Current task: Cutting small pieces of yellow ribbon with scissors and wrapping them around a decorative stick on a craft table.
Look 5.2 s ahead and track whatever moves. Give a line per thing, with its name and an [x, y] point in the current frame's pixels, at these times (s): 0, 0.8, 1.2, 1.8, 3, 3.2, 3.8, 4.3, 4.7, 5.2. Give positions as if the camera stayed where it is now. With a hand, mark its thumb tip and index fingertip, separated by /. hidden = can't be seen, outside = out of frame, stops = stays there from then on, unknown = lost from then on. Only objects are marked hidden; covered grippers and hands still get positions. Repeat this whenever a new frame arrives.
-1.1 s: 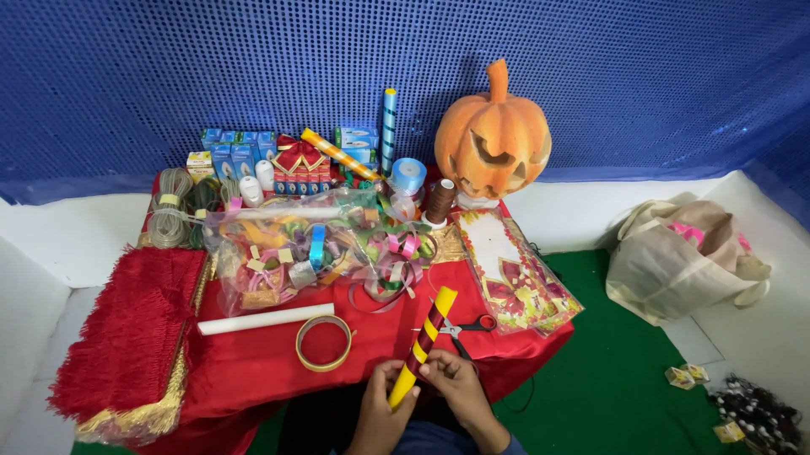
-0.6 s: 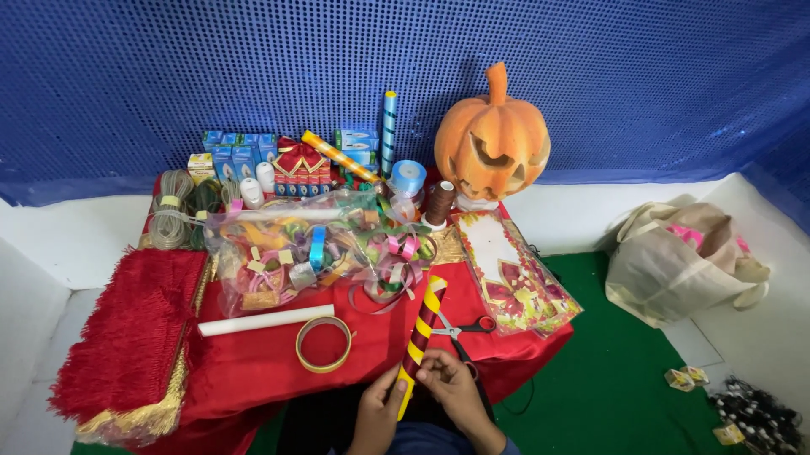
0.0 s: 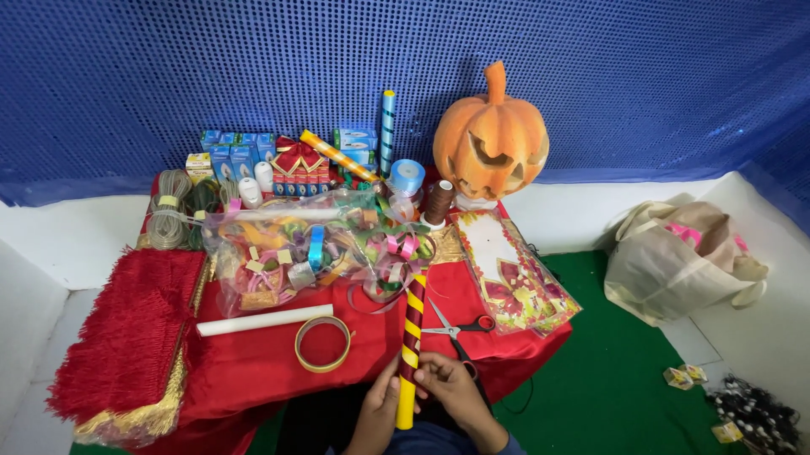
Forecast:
yellow stick with maroon spiral ribbon: [411, 349] [417, 339] [414, 337] [414, 340] [408, 340] [408, 342] [421, 341] [398, 355] [386, 348] [384, 342]
left hand: [396, 378]/[402, 351] [399, 379]/[409, 370] [395, 376]/[410, 374] [395, 379]/[414, 385] [395, 380]/[396, 344] [395, 381]/[396, 343] [392, 383]/[408, 347] [410, 368]/[397, 369] [392, 351]/[400, 341] [383, 341]/[395, 331]
right hand: [415, 373]/[407, 361] [418, 367]/[420, 356] [416, 369]/[419, 370] [416, 376]/[407, 359] [413, 378]/[411, 365] [413, 378]/[410, 365] [408, 380]/[414, 379] [401, 391]/[410, 391] [410, 389]/[403, 378] [416, 382]/[414, 370]

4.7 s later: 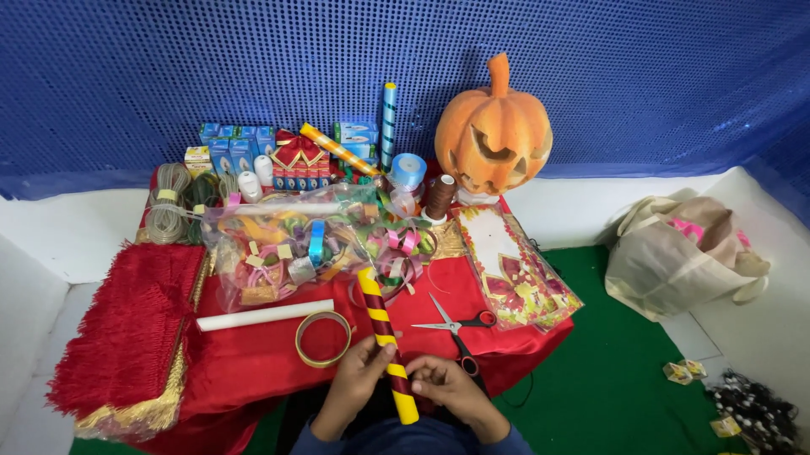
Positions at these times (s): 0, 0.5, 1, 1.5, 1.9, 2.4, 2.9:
yellow stick with maroon spiral ribbon: [386, 344] [384, 338] [376, 335] [371, 336] [359, 334] stops
left hand: [392, 347]/[399, 336] [383, 337]/[395, 327] [378, 335]/[385, 326] [376, 336]/[382, 332] [372, 338]/[377, 331] [376, 342]/[376, 325] [378, 344]/[379, 331]
right hand: [410, 385]/[403, 373] [416, 378]/[413, 366] [414, 375]/[420, 354] [416, 380]/[427, 363] [419, 374]/[427, 366] stops

